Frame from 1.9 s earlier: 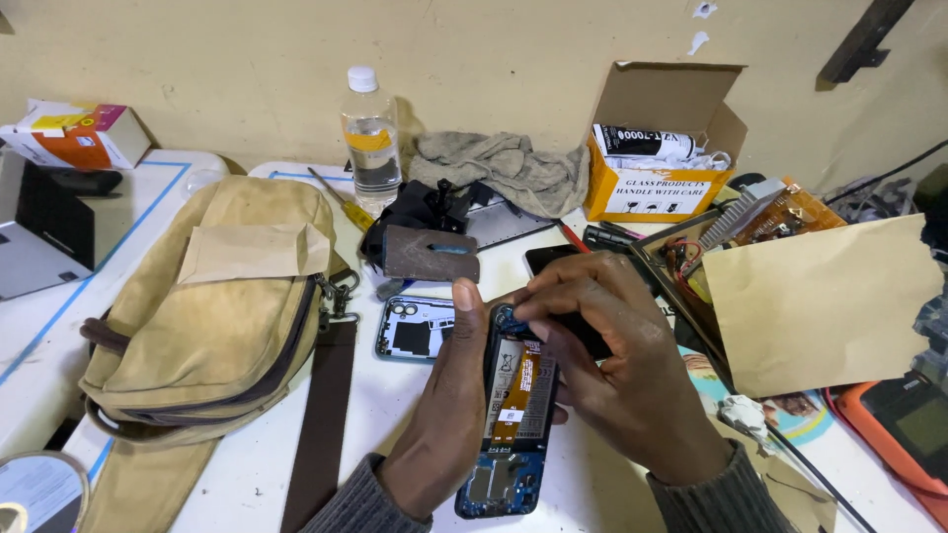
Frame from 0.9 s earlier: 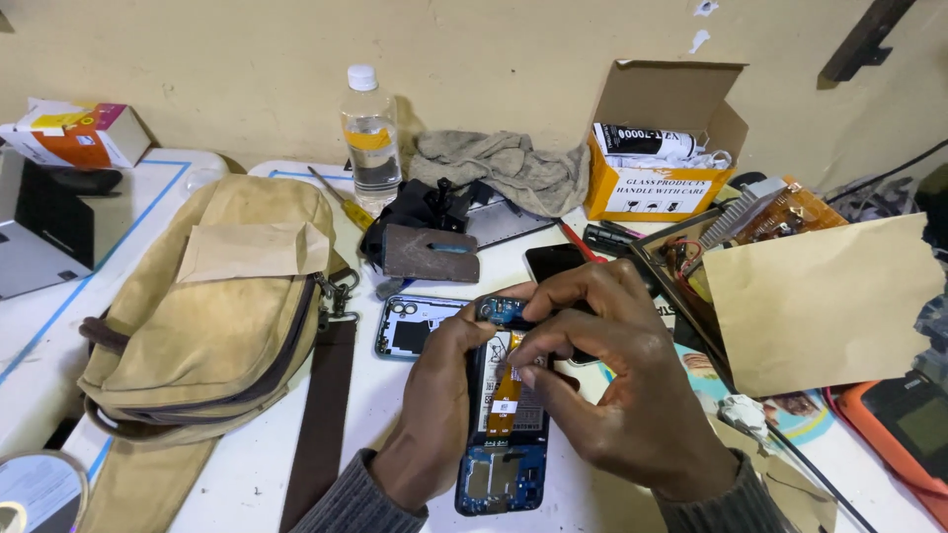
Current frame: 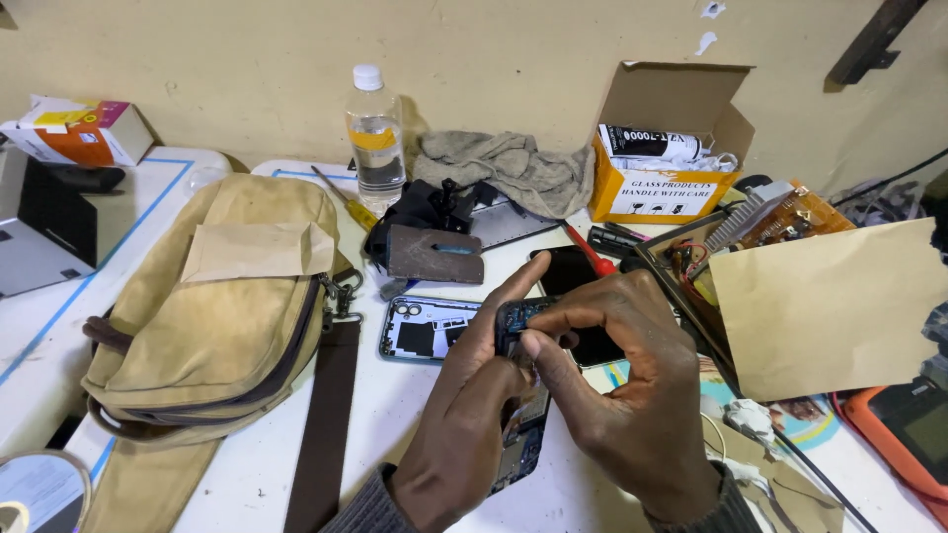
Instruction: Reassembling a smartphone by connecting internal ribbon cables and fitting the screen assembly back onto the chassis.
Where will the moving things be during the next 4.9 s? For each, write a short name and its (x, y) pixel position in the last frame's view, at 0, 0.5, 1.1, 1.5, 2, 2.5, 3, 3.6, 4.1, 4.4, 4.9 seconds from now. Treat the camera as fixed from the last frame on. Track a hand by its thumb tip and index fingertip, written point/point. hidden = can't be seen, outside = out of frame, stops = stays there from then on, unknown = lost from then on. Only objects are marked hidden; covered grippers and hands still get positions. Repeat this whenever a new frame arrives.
left hand: (518, 369)/(549, 252) (529, 412)/(533, 246) (518, 400)/(515, 247) (521, 400)/(517, 249) (519, 396)/(514, 247) (518, 397)/(515, 250) (523, 401)/(517, 253) (521, 403)/(519, 258) (524, 402)/(517, 258) (527, 403)/(521, 261) (521, 398)/(511, 260)
right hand: (526, 333)/(537, 336) (522, 329)/(529, 317) (511, 337)/(512, 318) (509, 336)/(506, 314) (504, 338)/(507, 314) (506, 339)/(504, 316) (508, 338)/(504, 317) (508, 341)/(508, 320) (513, 343)/(513, 322) (514, 343)/(514, 327) (507, 342)/(503, 318)

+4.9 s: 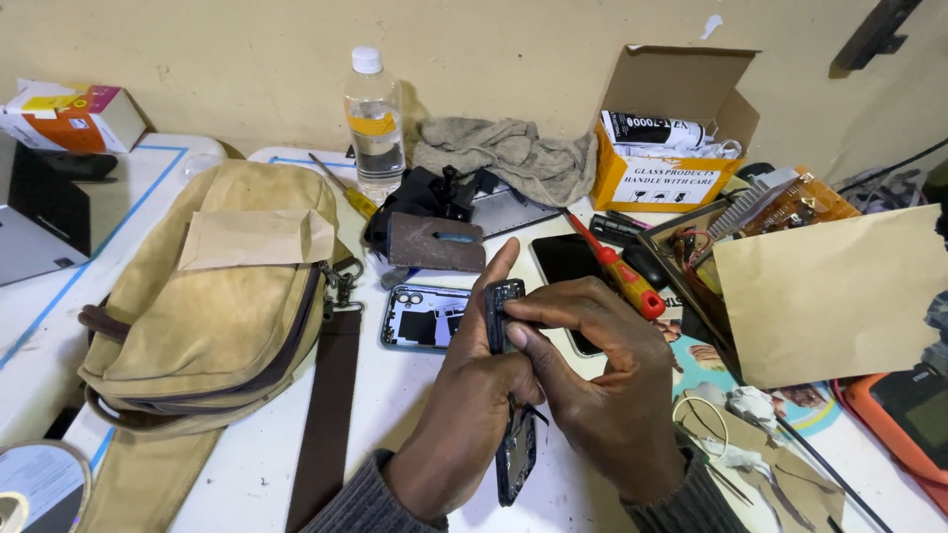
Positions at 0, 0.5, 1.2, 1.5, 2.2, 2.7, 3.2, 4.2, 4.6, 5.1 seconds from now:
opened smartphone chassis with battery and orange ribbon cable: (514, 392) (508, 388) (505, 382) (496, 373) (503, 382) (511, 385) (527, 391) (550, 396) stops
left hand: (523, 384)/(513, 246) (522, 375)/(505, 241) (521, 376)/(499, 237) (508, 375)/(497, 219) (522, 375)/(502, 231) (525, 388)/(535, 235) (533, 397)/(525, 320) (553, 365)/(573, 314) (552, 334)/(590, 300) (555, 312)/(581, 317)
right hand: (510, 328)/(506, 304) (511, 327)/(499, 293) (525, 339)/(494, 301) (513, 331)/(498, 289) (520, 329)/(496, 298) (517, 330)/(517, 295) (538, 324)/(540, 312) (564, 312)/(573, 314) (570, 311)/(584, 317) (556, 320)/(571, 330)

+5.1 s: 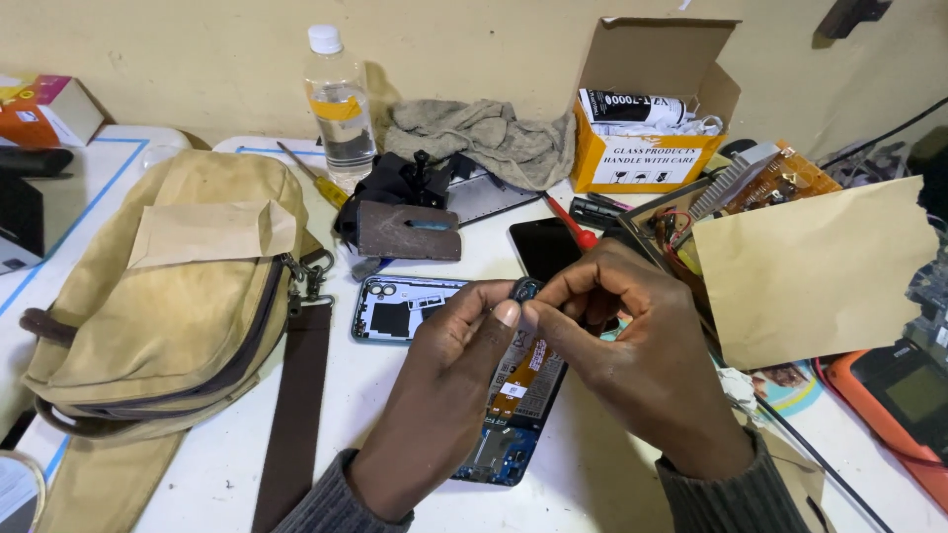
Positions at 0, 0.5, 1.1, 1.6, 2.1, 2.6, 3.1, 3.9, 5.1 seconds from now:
opened smartphone chassis with battery and orange ribbon cable: (515, 382) (502, 373) (503, 371) (502, 375) (508, 376) (509, 372) (513, 363) (529, 363) (500, 343)
left hand: (517, 300)/(548, 304) (489, 284)/(505, 302) (490, 288)/(508, 301) (493, 296)/(512, 309) (502, 304)/(517, 313) (512, 306)/(519, 310) (513, 310)/(522, 304) (545, 333)/(545, 314) (496, 305)/(496, 308)
right hand: (521, 308)/(538, 318) (528, 319)/(531, 297) (519, 302)/(525, 292) (519, 304)/(520, 300) (520, 307)/(520, 307) (520, 307)/(529, 306) (523, 310)/(553, 301) (561, 328)/(569, 301) (521, 319)/(523, 287)

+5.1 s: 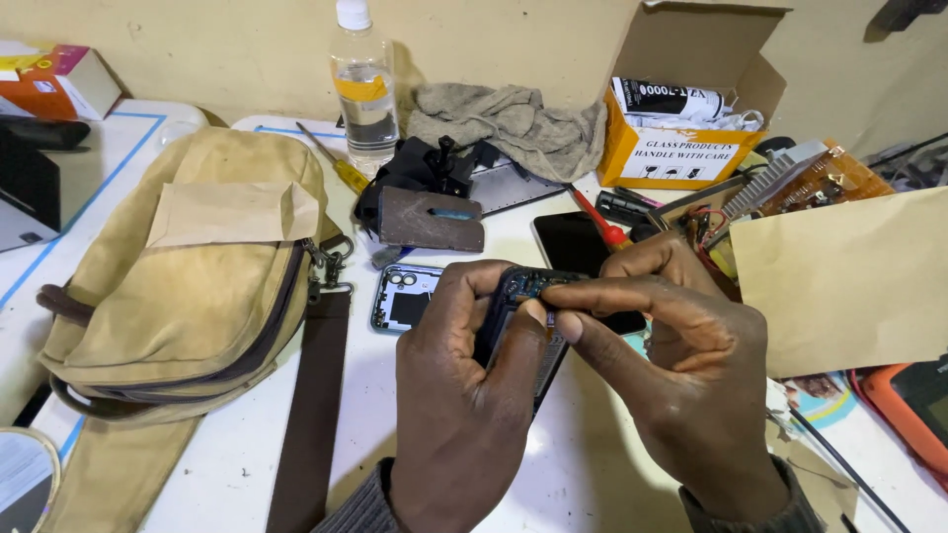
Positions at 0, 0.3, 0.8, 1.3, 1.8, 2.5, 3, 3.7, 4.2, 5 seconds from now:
opened smartphone chassis with battery and orange ribbon cable: (533, 341) (532, 341) (531, 339) (523, 337) (522, 334) (526, 340) (526, 341) (565, 316) (574, 315) (569, 379)
left hand: (530, 301)/(530, 304) (531, 303)/(532, 300) (534, 305)/(532, 300) (526, 303)/(523, 305) (541, 322)/(533, 296) (549, 331)/(545, 297) (550, 330)/(544, 298) (550, 331)/(552, 294) (562, 327)/(569, 296) (578, 335)/(593, 283)
right hand: (557, 316)/(559, 283) (558, 322)/(556, 286) (559, 320)/(558, 281) (555, 325)/(551, 282) (568, 309)/(576, 266) (574, 305)/(589, 276) (571, 307)/(588, 279) (572, 312)/(587, 270) (579, 304)/(591, 286) (592, 305)/(594, 272)

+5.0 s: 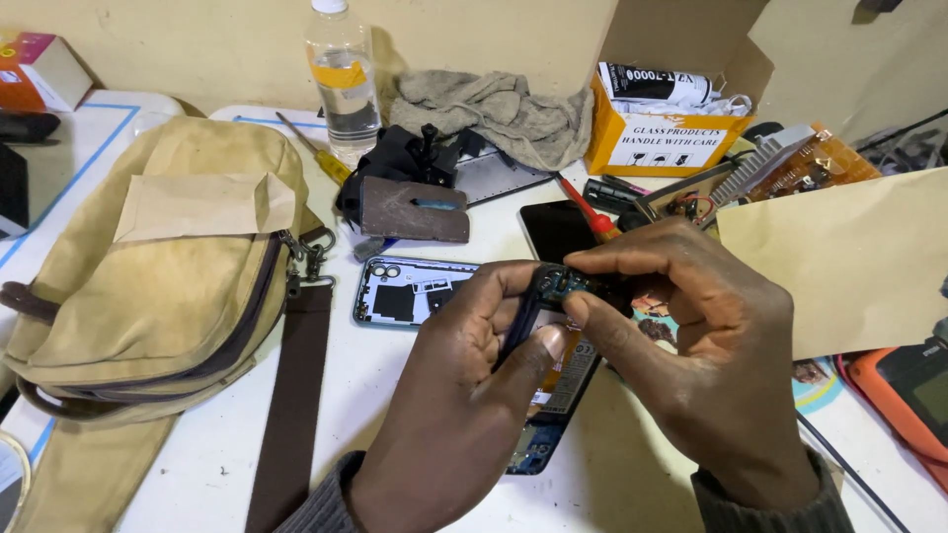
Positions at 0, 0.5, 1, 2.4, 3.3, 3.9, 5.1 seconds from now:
opened smartphone chassis with battery and orange ribbon cable: (551, 370) (556, 376) (556, 393) (628, 335) (460, 250) (535, 316) (521, 318)
left hand: (559, 325)/(575, 271) (555, 327)/(580, 291) (543, 296)/(586, 298) (564, 329)/(617, 323) (424, 227)/(443, 186) (543, 297)/(551, 228) (498, 257)/(533, 235)
right hand: (574, 294)/(576, 260) (567, 296)/(578, 272) (582, 291)/(579, 264) (719, 223)/(700, 215) (500, 326)/(530, 282) (582, 287)/(580, 263) (568, 291)/(571, 242)

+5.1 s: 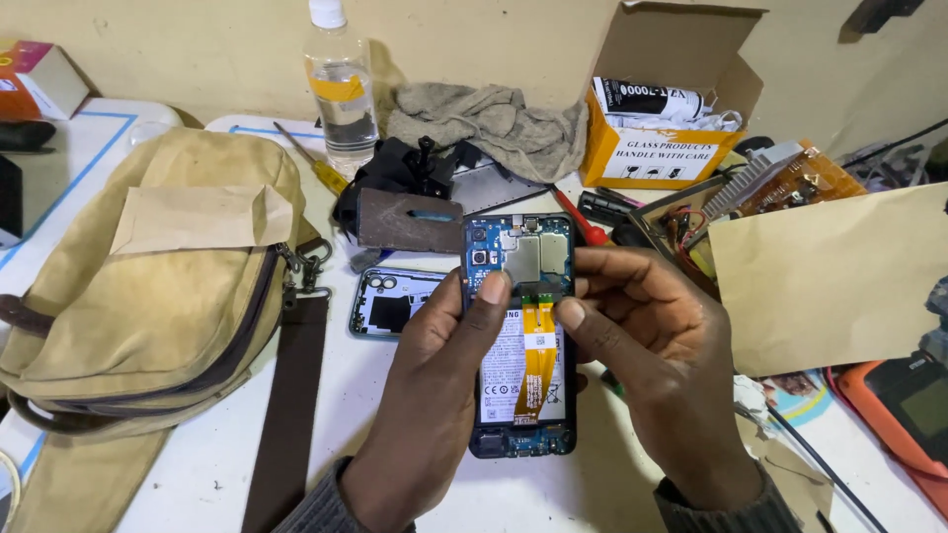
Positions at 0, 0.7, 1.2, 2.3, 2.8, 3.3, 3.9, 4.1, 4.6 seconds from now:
opened smartphone chassis with battery and orange ribbon cable: (521, 336) (520, 337) (524, 330) (524, 338) (525, 343) (489, 321) (500, 331) (502, 331) (515, 344)
left hand: (500, 277)/(534, 254) (525, 295)/(541, 265) (540, 308)/(551, 270) (546, 313)/(551, 278) (541, 303)/(553, 259) (468, 259)/(490, 239) (496, 280)/(516, 239) (503, 284)/(517, 236) (536, 314)/(533, 247)
right hand: (568, 309)/(571, 260) (571, 311)/(569, 270) (583, 305)/(579, 280) (576, 305)/(582, 288) (570, 303)/(572, 282) (522, 350)/(522, 255) (518, 333)/(524, 276) (520, 326)/(519, 283) (567, 315)/(551, 289)

